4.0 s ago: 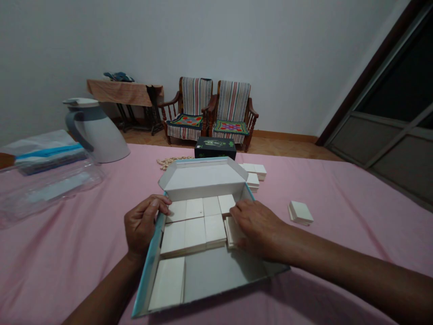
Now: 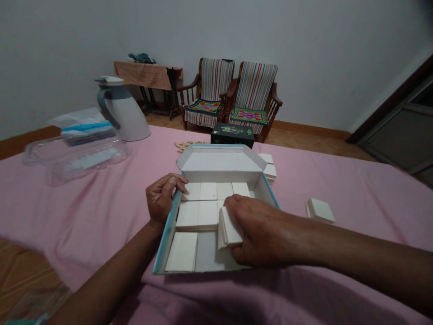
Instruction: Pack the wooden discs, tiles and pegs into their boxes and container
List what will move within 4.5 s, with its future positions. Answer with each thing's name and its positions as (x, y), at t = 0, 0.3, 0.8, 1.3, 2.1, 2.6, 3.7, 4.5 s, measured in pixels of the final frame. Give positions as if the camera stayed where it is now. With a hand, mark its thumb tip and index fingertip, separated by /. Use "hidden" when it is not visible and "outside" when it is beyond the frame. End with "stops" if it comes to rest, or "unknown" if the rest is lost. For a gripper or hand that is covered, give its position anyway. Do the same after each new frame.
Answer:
stack of pale wooden tiles: (229, 228) (211, 240) (207, 242) (201, 252) (207, 251) stops
right hand: (238, 250)/(231, 222) (222, 263)/(217, 229) (216, 275)/(222, 243) (220, 266)/(213, 238) (244, 260)/(239, 267) (237, 256)/(232, 267) (253, 262)/(250, 271) (272, 199)/(255, 200)

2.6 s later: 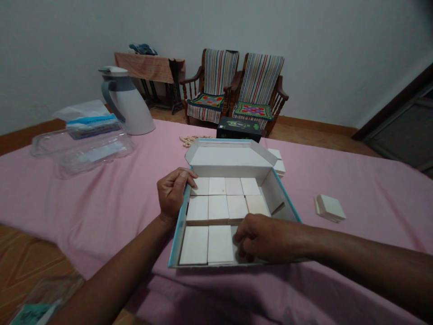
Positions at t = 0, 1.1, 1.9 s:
right hand: (250, 250)/(245, 261) (267, 256)/(264, 265) (286, 194)/(268, 195)

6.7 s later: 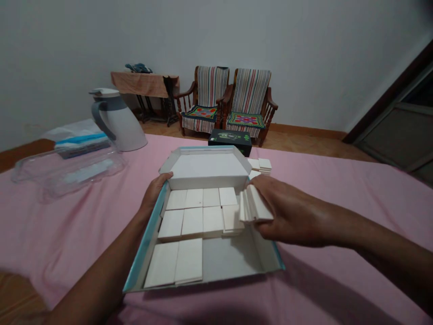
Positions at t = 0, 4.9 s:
stack of pale wooden tiles: (254, 206) (209, 255)
right hand: (263, 223)/(251, 204) (248, 189)/(250, 170)

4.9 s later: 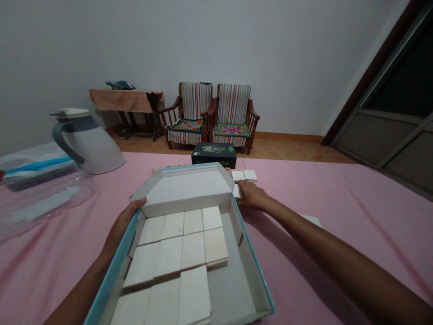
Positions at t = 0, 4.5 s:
stack of pale wooden tiles: (237, 191) (227, 295)
right hand: (236, 205)/(236, 185) (313, 228)/(297, 207)

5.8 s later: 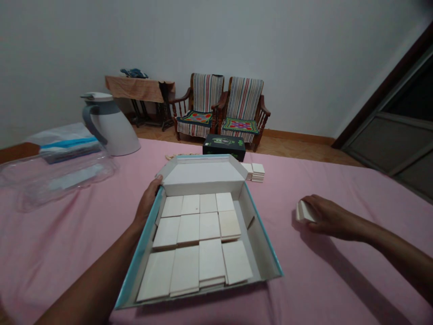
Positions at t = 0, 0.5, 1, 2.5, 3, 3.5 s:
stack of pale wooden tiles: (305, 213) (189, 211) (172, 204) (181, 205) stops
right hand: (308, 221)/(302, 208) (196, 224)/(189, 205) (176, 217)/(174, 199) (206, 227)/(201, 233) (213, 218)/(203, 219) (268, 174)/(259, 169)

